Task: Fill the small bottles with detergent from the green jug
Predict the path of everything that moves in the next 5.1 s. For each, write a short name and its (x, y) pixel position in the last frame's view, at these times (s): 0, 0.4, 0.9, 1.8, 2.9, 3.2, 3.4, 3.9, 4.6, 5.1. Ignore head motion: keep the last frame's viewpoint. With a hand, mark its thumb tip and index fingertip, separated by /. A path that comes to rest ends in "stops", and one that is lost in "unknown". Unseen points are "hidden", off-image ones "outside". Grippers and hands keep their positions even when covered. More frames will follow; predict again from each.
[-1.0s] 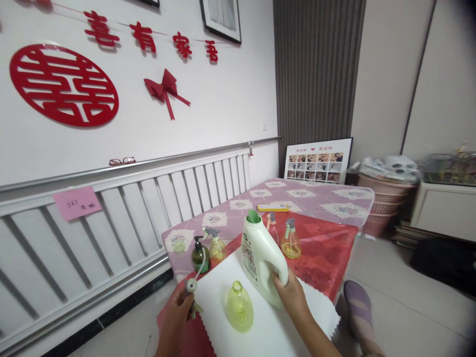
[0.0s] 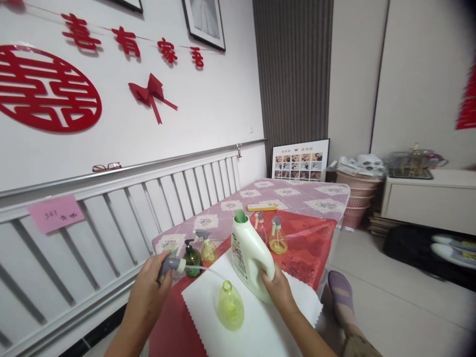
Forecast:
grey trigger spray head: (171, 265) (188, 259) (210, 262) (227, 275) (230, 278) (223, 275) (225, 276) (224, 275) (226, 277) (227, 278)
left hand: (169, 267)/(171, 251) (182, 260)/(187, 247) (198, 264)/(210, 252) (218, 272)/(227, 267) (222, 276)/(229, 268) (203, 280)/(202, 266) (211, 309)/(206, 296) (230, 296)/(225, 281) (231, 297)/(227, 283) (230, 300)/(226, 284)
right hand: (263, 269)/(264, 266) (263, 269)/(264, 266) (263, 269)/(264, 266) (263, 270)/(264, 266) (223, 287)/(222, 274) (223, 286)/(225, 288) (223, 285)/(225, 289) (223, 285)/(223, 284) (224, 288)/(221, 279) (225, 288)/(225, 282)

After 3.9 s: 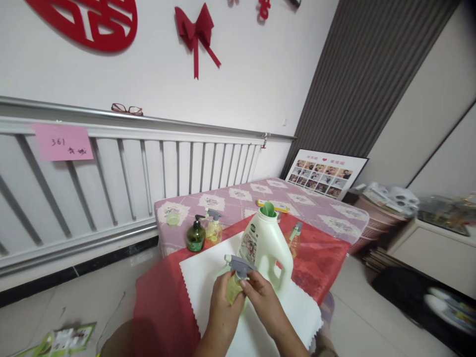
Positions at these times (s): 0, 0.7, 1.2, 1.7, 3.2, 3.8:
grey trigger spray head: (240, 267) (241, 270) (242, 270) (245, 269) (244, 274) (246, 277)
small yellow translucent bottle: (234, 291) (234, 291) (232, 293) hidden hidden (245, 301)
right hand: (239, 278)/(235, 275) (238, 281)/(234, 269) (238, 280)/(237, 273) (234, 277)/(243, 279) (237, 280)/(238, 280) (244, 287)/(239, 273)

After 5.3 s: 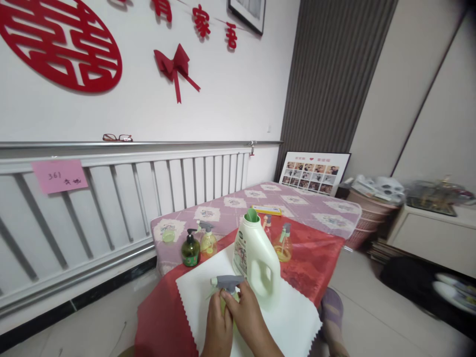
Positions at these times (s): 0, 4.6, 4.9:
grey trigger spray head: (228, 283) (311, 238) (311, 238)
small yellow translucent bottle: (224, 304) (306, 256) (306, 256)
left hand: (225, 301)/(223, 290) (209, 273)/(214, 268) (206, 229)/(208, 224)
right hand: (226, 290)/(224, 284) (268, 269)/(267, 264) (270, 270)/(267, 265)

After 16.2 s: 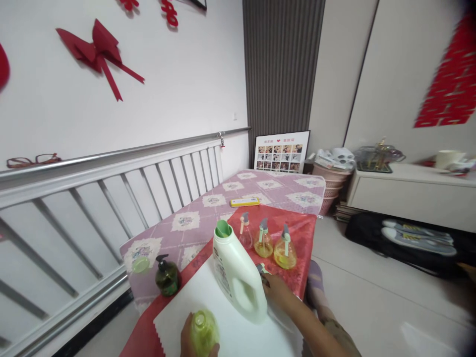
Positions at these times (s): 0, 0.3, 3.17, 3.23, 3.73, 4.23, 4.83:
pale green detergent jug: (236, 272) (236, 272) hidden (256, 299) stops
right hand: (256, 280)/(257, 279) (267, 275)/(264, 271) unknown

